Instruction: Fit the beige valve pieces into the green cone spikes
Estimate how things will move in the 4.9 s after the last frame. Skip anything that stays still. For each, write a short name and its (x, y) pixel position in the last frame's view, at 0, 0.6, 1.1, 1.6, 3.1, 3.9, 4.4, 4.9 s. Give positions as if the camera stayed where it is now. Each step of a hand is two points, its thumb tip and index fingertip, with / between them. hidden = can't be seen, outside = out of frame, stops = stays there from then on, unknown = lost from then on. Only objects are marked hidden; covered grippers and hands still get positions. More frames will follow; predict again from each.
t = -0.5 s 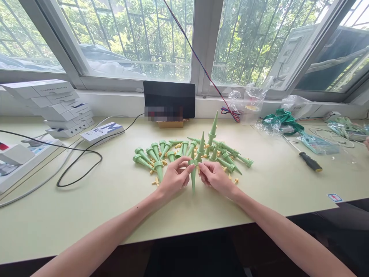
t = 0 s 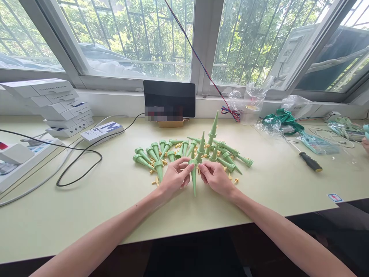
green cone spike: (194, 175) (194, 176) (194, 176) (194, 175) (189, 182) stops
small beige valve piece: (198, 165) (199, 166) (199, 166) (199, 166) (204, 160) (199, 163) (188, 160) (189, 161)
left hand: (196, 164)/(194, 164) (197, 166)/(194, 164) (197, 166)/(193, 164) (197, 167)/(193, 164) (194, 169)/(191, 169) (190, 165)/(190, 168) (186, 162)/(188, 168) (188, 162)/(187, 167)
right hand: (198, 165)/(204, 178) (199, 165)/(204, 178) (199, 165)/(206, 178) (199, 165)/(206, 178) (204, 163)/(208, 169) (201, 168)/(198, 167) (190, 168)/(186, 164) (190, 165)/(190, 166)

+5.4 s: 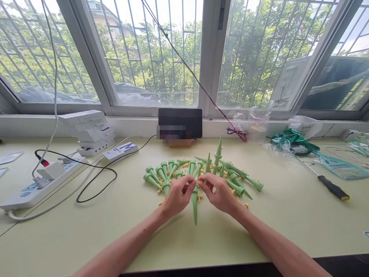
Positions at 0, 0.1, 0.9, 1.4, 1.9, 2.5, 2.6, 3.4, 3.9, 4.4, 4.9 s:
green cone spike: (195, 204) (195, 204) (195, 204) (195, 204) (195, 204) (195, 204) (195, 204) (196, 196) (195, 191) stops
small beige valve piece: (198, 181) (199, 181) (198, 181) (203, 176) (208, 171) (201, 179) (201, 179) (209, 178) (207, 182) stops
right hand: (200, 184)/(198, 184) (200, 184)/(198, 184) (200, 184)/(199, 183) (204, 179)/(202, 179) (210, 173)/(208, 175) (202, 182)/(201, 182) (202, 182)/(201, 182) (209, 179)/(209, 179) (209, 182)/(209, 184) (205, 185)/(207, 183) (205, 185)/(207, 184)

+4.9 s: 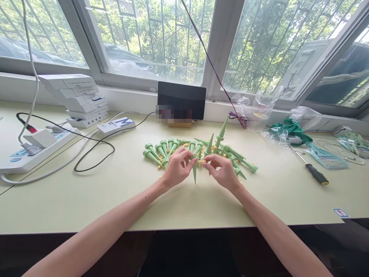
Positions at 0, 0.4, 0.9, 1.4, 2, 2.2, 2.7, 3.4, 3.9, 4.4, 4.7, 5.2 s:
right hand: (203, 164)/(205, 163) (203, 164)/(204, 164) (203, 164)/(204, 164) (203, 163)/(204, 165) (205, 160)/(210, 171) (206, 160)/(212, 173) (203, 164)/(204, 163) (203, 163)/(204, 164) (204, 163)/(204, 163) (206, 160)/(208, 171) (203, 164)/(204, 164) (202, 164)/(204, 165)

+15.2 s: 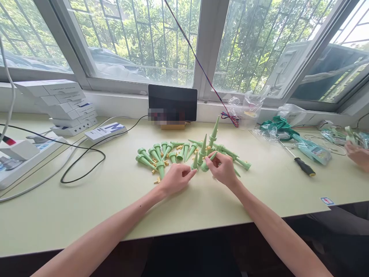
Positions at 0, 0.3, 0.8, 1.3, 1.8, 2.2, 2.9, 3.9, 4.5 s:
left hand: (196, 170)/(184, 181) (195, 171)/(181, 178) (196, 172)/(183, 179) (197, 175)/(183, 182) (196, 174)/(183, 180) (185, 154)/(185, 164) (186, 155)/(182, 173) (186, 156)/(181, 173) (199, 174)/(194, 173)
right hand: (207, 159)/(209, 164) (205, 159)/(208, 164) (204, 161)/(210, 166) (208, 156)/(215, 155) (211, 189)/(208, 187) (206, 190)/(203, 183) (206, 189)/(204, 182) (221, 183)/(217, 188) (220, 189)/(218, 178)

